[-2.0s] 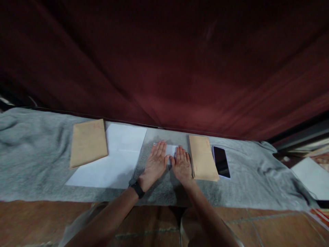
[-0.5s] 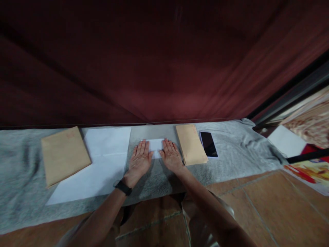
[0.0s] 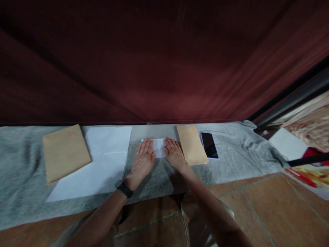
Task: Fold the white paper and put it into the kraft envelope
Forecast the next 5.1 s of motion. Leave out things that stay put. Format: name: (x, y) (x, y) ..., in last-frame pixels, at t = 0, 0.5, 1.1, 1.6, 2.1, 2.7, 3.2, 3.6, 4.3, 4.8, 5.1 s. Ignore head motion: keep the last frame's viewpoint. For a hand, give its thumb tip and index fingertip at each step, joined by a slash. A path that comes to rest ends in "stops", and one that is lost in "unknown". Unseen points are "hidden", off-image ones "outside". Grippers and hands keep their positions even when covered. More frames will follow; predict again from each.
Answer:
left hand: (154, 153)/(152, 142) (155, 155)/(153, 145) (150, 153)/(150, 143) (153, 150)/(150, 139) (164, 152)/(167, 144) (155, 146)/(152, 138) (165, 153)/(166, 143) (167, 149)/(168, 142) (160, 146)/(155, 138) (146, 154)/(140, 145) (145, 159)/(139, 150)
right hand: (165, 148)/(164, 140) (166, 149)/(165, 141) (154, 163)/(156, 151) (159, 168)/(162, 154) (161, 171)/(163, 158) (161, 171)/(167, 157) (171, 160)/(169, 151) (170, 164)/(167, 154) (169, 161)/(166, 156) stops

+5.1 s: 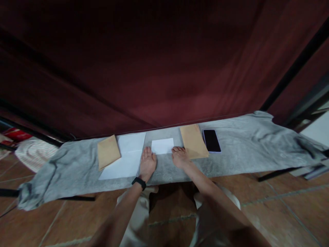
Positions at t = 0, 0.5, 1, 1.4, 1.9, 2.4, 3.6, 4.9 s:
left hand: (154, 155)/(150, 148) (167, 161)/(168, 154) (170, 162)/(171, 155) (166, 160)/(161, 151) (160, 152)/(157, 144) (160, 151)/(160, 142) (152, 149)/(151, 141) (151, 146)/(144, 136)
right hand: (173, 155)/(171, 153) (158, 151)/(157, 147) (161, 146)/(160, 142) (164, 145)/(164, 140) (168, 145)/(170, 139) (162, 150)/(164, 144) (159, 157)/(162, 147) (165, 145)/(166, 143)

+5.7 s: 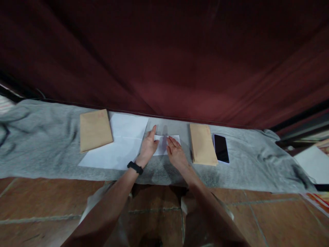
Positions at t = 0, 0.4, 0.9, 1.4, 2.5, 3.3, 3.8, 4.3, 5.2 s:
left hand: (157, 141)/(156, 126) (155, 139)/(156, 128) (155, 138)/(156, 126) (170, 149)/(169, 139) (166, 155)/(170, 144) (166, 151)/(167, 140) (166, 150)/(168, 140) (165, 149)/(166, 140) (157, 145)/(156, 135)
right hand: (169, 147)/(167, 139) (166, 149)/(166, 141) (165, 147)/(166, 138) (168, 149)/(168, 139) (170, 151)/(172, 142) (164, 147)/(164, 138) (166, 147)/(168, 139) (167, 147)/(169, 139) (174, 150)/(180, 141)

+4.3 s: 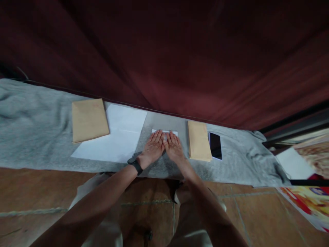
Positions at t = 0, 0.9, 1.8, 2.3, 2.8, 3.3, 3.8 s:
folded white paper: (164, 139) (165, 140) (164, 139) (164, 140) (163, 137) (163, 127) (165, 138)
left hand: (162, 144)/(163, 135) (155, 139)/(154, 129) (158, 144)/(159, 133) (166, 149)/(166, 139) (165, 144)/(167, 137) (161, 129)/(162, 129) (156, 138)/(154, 126)
right hand: (164, 142)/(167, 134) (171, 145)/(178, 137) (168, 146)/(174, 137) (178, 140)/(177, 138) (181, 133)/(177, 133) (174, 135)/(171, 134) (178, 141)/(179, 135)

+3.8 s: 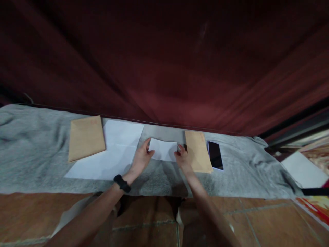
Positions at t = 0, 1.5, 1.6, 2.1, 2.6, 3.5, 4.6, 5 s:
folded white paper: (163, 150) (163, 152) (163, 152) (163, 153) (163, 153) (171, 144) (162, 159) (162, 163)
left hand: (153, 151)/(151, 139) (168, 158)/(166, 147) (167, 158)/(164, 146) (160, 156)/(159, 145) (154, 153)/(152, 142) (158, 148)/(154, 140) (154, 155)/(159, 145) (110, 137)/(94, 131)
right hand: (176, 153)/(177, 146) (162, 161)/(161, 149) (163, 160)/(162, 149) (165, 158)/(170, 148) (168, 161)/(172, 149) (175, 149)/(171, 146) (171, 159)/(171, 148) (159, 166)/(161, 155)

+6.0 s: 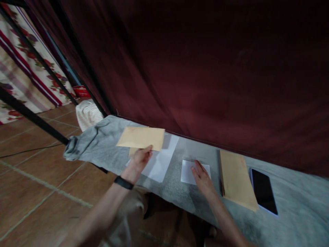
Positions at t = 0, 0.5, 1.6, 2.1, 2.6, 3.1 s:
kraft envelope: (163, 145) (193, 154) (186, 170) (186, 165) (189, 166) (189, 162)
right hand: (193, 168)/(193, 162) (205, 161)/(205, 161) (207, 173)/(206, 172) (206, 168)/(204, 168) (205, 171)/(203, 167) (220, 164)/(217, 162)

